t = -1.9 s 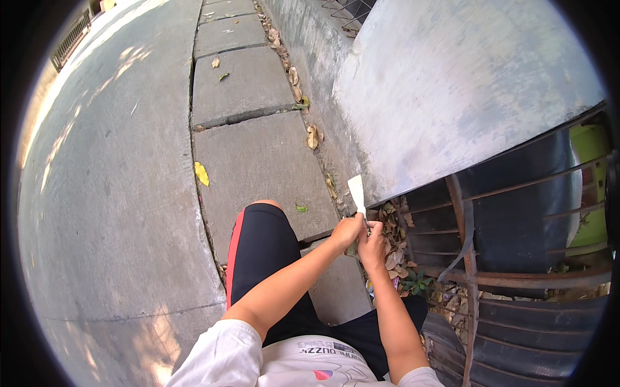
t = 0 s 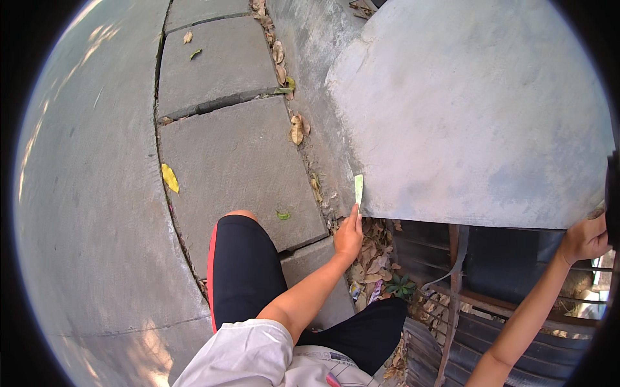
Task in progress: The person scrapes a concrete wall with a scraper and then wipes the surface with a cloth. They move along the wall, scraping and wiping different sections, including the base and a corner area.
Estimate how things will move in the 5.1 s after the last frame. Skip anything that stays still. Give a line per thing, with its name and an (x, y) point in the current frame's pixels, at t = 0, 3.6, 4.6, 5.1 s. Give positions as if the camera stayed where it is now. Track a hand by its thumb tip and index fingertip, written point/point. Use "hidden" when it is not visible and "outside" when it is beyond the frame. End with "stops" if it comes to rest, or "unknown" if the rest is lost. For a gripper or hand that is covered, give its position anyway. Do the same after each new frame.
green paint-stained scraper: (358, 198) (336, 102) (371, 178) (350, 205)
small folded gray-green abrasive cloth: (599, 210) (603, 228) hidden hidden
left hand: (360, 218)/(356, 204) (337, 119)/(333, 112) (368, 199)/(362, 188) (356, 215)/(352, 211)

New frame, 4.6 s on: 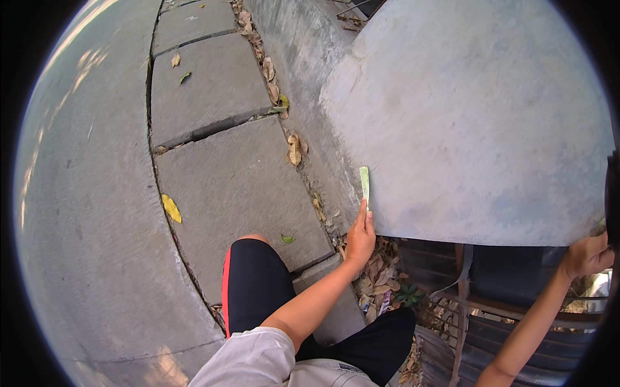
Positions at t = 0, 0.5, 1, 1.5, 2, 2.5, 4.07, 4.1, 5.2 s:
green paint-stained scraper: (366, 192) (349, 219) (353, 215) (332, 240) outside hidden (309, 8) (311, 3) (349, 13)
small folded gray-green abrasive cloth: hidden hidden (601, 216) (607, 207) outside hidden hidden hidden hidden
left hand: (366, 214)/(358, 203) (355, 229)/(351, 225) (354, 224)/(352, 220) (331, 254)/(315, 244) outside unknown

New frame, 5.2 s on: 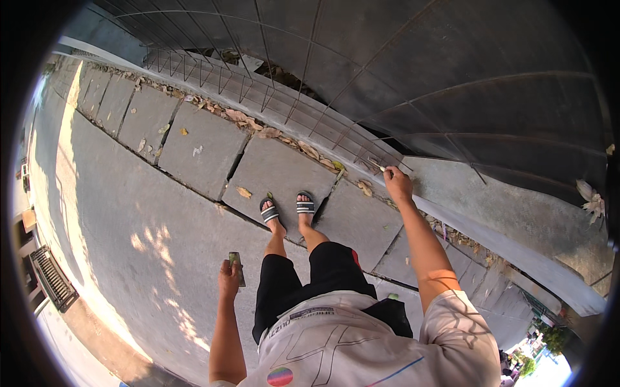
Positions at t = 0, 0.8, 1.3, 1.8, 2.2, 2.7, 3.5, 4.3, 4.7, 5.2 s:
green paint-stained scraper: (380, 167) (383, 173) (377, 198) (374, 188) (375, 195) (360, 191) (372, 212) (252, 222) (258, 227) (297, 205)
small folded gray-green abrasive cloth: (235, 268) (232, 271) (238, 263) (237, 269) (245, 269) (244, 270) (227, 244) (252, 255) (261, 253) (310, 242)
left hand: (236, 261)/(236, 267) (233, 265)/(231, 271) (238, 257)/(237, 263) (237, 263)/(235, 268) (245, 264)/(242, 269) (245, 264)/(242, 268) (227, 239)/(224, 244) (251, 239)/(265, 244) (261, 242)/(266, 244) (287, 228)/(285, 229)
right hand: (386, 170)/(388, 169) (386, 177)/(388, 174) (373, 211)/(382, 205) (362, 196)/(374, 191) (365, 211)/(378, 206) (352, 209)/(364, 199) (375, 220)/(379, 220) (260, 238)/(271, 234) (272, 248)/(278, 246) (318, 240)/(318, 238)

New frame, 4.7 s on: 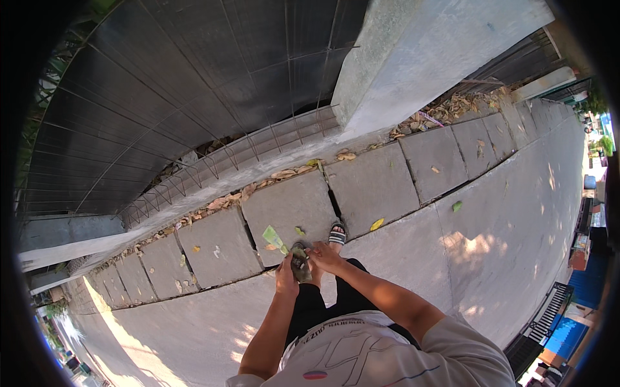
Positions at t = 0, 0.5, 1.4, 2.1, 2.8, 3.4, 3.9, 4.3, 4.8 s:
green paint-stained scraper: (279, 245) (289, 205) (269, 137) (262, 141) (260, 149) stops
small folded gray-green abrasive cloth: (300, 261) (329, 222) (308, 146) (339, 143) (352, 141) (325, 149) (350, 141) (357, 141) (348, 145)
left hand: (290, 253)/(297, 252) (297, 226)/(299, 229) (271, 145)/(266, 136) (266, 146)/(258, 135) (267, 149)/(264, 145) stops
right hand: (304, 251)/(309, 247) (332, 215)/(333, 214) (298, 147)/(305, 143) (338, 141)/(337, 141) (353, 142)/(344, 141) (328, 146)/(327, 147) (353, 141)/(344, 142) (363, 142)/(354, 139) (356, 143)/(348, 144)

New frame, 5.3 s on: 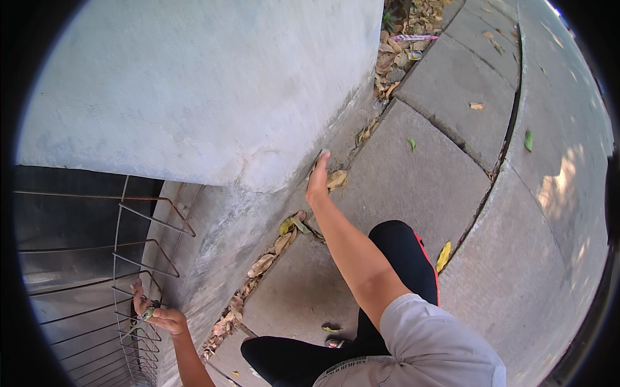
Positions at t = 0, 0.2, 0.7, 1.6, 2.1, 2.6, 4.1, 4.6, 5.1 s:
green paint-stained scraper: (144, 317) (145, 317) (144, 313) (144, 322) (145, 323) (150, 314) (156, 286) stops
small folded gray-green abrasive cloth: (319, 159) (295, 177) (313, 148) (349, 96) (363, 100) (295, 197) (234, 265) (231, 265) (211, 247)
left hand: (151, 309)/(149, 300) (151, 310)/(148, 301) (150, 308)/(149, 298) (152, 311)/(148, 301) (152, 313)/(148, 302) (154, 308)/(152, 298) (158, 300)/(150, 288) stops
right hand: (328, 152)/(319, 161) (296, 176)/(301, 171) (333, 133)/(330, 137) (345, 97)/(351, 92) (367, 95)/(358, 103) (312, 184)/(301, 188) (243, 253)/(241, 247) (220, 267)/(234, 245) (206, 273)/(214, 236)

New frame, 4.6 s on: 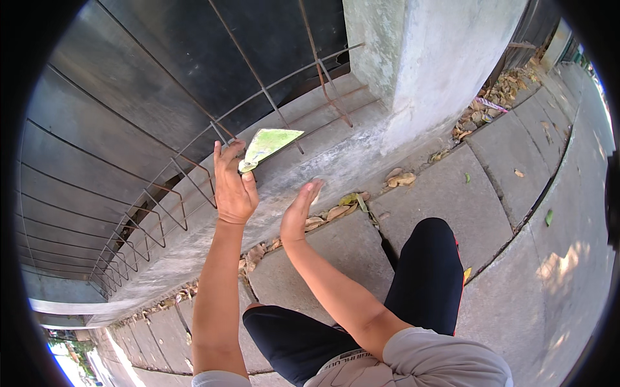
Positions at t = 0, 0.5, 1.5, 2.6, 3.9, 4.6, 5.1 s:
green paint-stained scraper: (258, 155) (257, 153) (250, 152) (227, 168) (218, 177) (241, 162) (255, 157)
small folded gray-green abrasive cloth: (314, 193) (329, 155) (392, 132) (374, 173) (334, 195) (339, 195) (317, 206)
left hand: (251, 169)/(245, 154) (249, 171)/(244, 155) (247, 170)/(241, 152) (238, 175)/(222, 151) (235, 175)/(231, 166) (244, 173)/(233, 148) (245, 174)/(239, 161)
right hand: (313, 184)/(319, 180) (310, 175)/(333, 150) (377, 133)/(391, 130) (386, 168)/(372, 174) (361, 179)/(349, 185) (362, 188)/(347, 189) (343, 195)/(327, 196)

